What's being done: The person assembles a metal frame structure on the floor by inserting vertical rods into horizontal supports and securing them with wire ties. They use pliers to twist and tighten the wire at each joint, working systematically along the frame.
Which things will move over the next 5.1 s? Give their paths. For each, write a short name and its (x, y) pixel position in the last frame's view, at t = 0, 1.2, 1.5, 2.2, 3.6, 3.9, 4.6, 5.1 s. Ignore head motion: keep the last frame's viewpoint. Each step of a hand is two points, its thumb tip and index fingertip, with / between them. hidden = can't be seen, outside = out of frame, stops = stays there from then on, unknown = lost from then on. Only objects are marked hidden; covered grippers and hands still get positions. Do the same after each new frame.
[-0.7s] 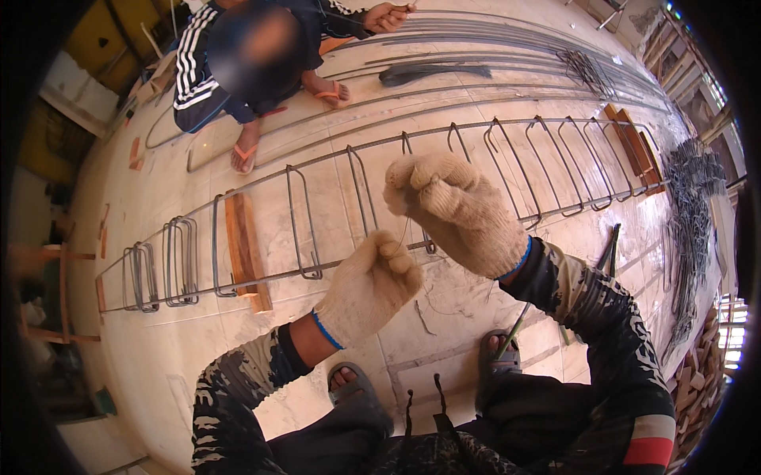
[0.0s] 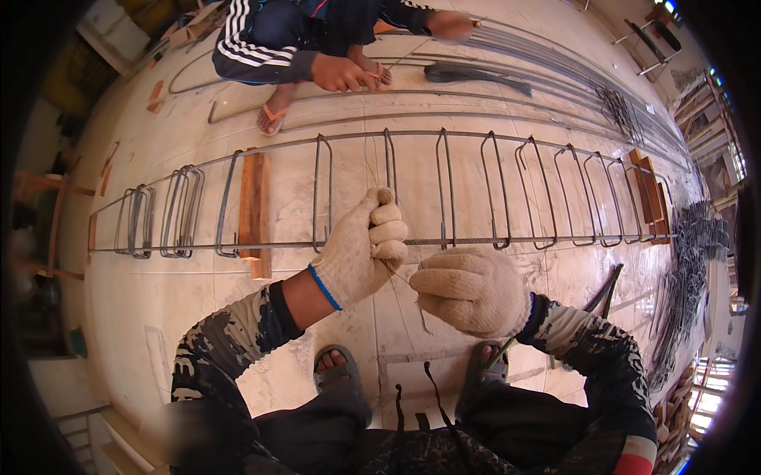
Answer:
thin metal tie wire: (388, 259) (407, 240) (408, 236) (385, 238) (402, 236) (425, 286) (422, 305) (419, 303)
left hand: (376, 189)/(382, 194) (382, 211)/(401, 223) (403, 221)/(416, 233) (380, 194)/(398, 206) (390, 204)/(396, 258) (420, 275)/(399, 307) (420, 306)/(409, 329) (416, 301)/(404, 326)
right hand: (436, 307)/(419, 300) (419, 273)/(413, 273) (419, 274)/(413, 272) (412, 309)/(390, 280) (438, 269)/(434, 228) (438, 286)/(416, 262) (439, 323)/(428, 296) (436, 320)/(427, 300)

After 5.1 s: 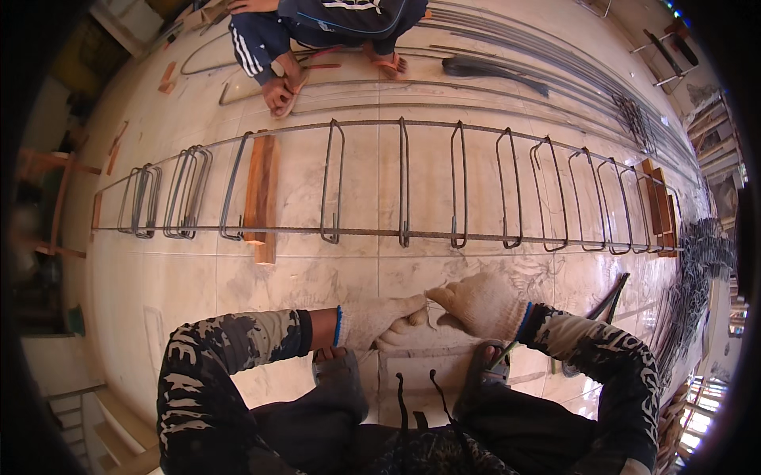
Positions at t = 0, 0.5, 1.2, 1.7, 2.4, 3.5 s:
thin metal tie wire: (426, 299) (425, 321) (419, 317) (428, 300) (424, 300) (428, 320)
left hand: (423, 296)/(410, 322) (419, 323)/(403, 342) (382, 322)/(372, 333) (404, 302)/(393, 314) (406, 315)/(396, 318) (399, 308)/(402, 303)
right hand: (442, 317)/(434, 296) (446, 324)/(432, 312) (471, 318)/(467, 312) (458, 313)/(456, 299) (452, 301)/(446, 298) (448, 328)/(445, 328)

